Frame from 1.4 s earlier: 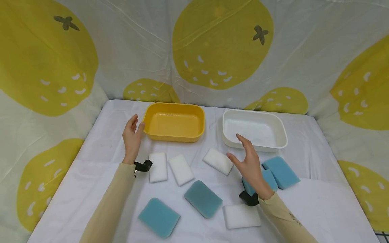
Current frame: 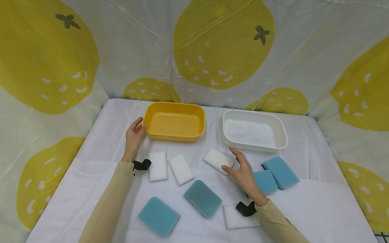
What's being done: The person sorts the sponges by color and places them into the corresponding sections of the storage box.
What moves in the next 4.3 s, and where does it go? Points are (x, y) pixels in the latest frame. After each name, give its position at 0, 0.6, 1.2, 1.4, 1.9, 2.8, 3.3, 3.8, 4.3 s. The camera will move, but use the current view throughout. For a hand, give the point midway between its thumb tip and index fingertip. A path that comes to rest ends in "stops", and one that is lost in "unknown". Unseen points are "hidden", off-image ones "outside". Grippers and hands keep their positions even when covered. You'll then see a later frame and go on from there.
white sponge: (218, 161) (218, 160) (218, 160) (218, 160) (217, 158) (212, 146) (205, 137) (199, 130) (193, 127)
right hand: (231, 158) (227, 161) (228, 163) (228, 163) (226, 162) (222, 150) (216, 140) (209, 133) (203, 129)

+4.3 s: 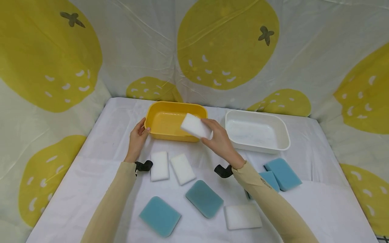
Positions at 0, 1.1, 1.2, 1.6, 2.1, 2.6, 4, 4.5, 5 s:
white sponge: (196, 127) (188, 123) (188, 123) (188, 123) (185, 124) (183, 125) (185, 128) stops
right hand: (206, 129) (197, 124) (197, 124) (196, 125) (193, 125) (192, 127) (191, 128) (192, 126) (194, 129)

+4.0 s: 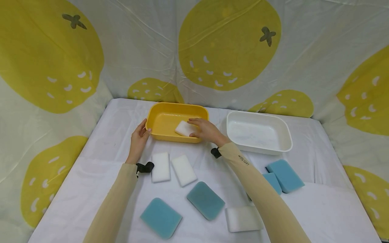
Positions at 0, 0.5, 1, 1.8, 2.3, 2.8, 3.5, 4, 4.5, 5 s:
right hand: (192, 129) (193, 127) (195, 131) (192, 143) (192, 150) (189, 160) (187, 169) stops

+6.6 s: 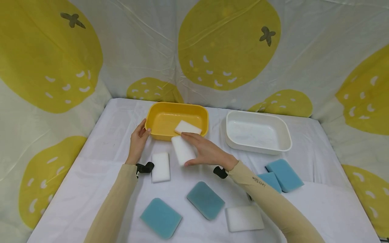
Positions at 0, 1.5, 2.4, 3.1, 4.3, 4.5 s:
white sponge: (184, 151) (190, 127) (195, 121) (194, 124) stops
right hand: (187, 151) (194, 127) (198, 121) (198, 124) (202, 121) (203, 121)

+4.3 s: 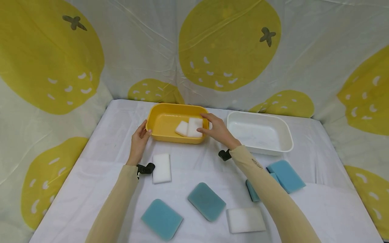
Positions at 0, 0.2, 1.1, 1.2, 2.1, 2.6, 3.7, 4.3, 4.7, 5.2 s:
right hand: (203, 122) (204, 122) (209, 125) (210, 125) (217, 130) (223, 135) (236, 147) (241, 153) (246, 158) (250, 163)

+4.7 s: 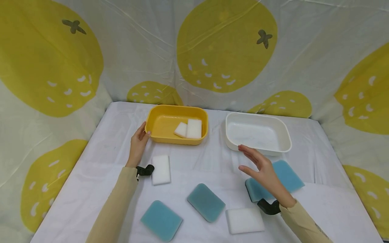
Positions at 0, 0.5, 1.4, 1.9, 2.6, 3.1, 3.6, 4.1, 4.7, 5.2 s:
right hand: (245, 158) (249, 163) (251, 176) (250, 183) (252, 194) (253, 201) (249, 210) (246, 216) stops

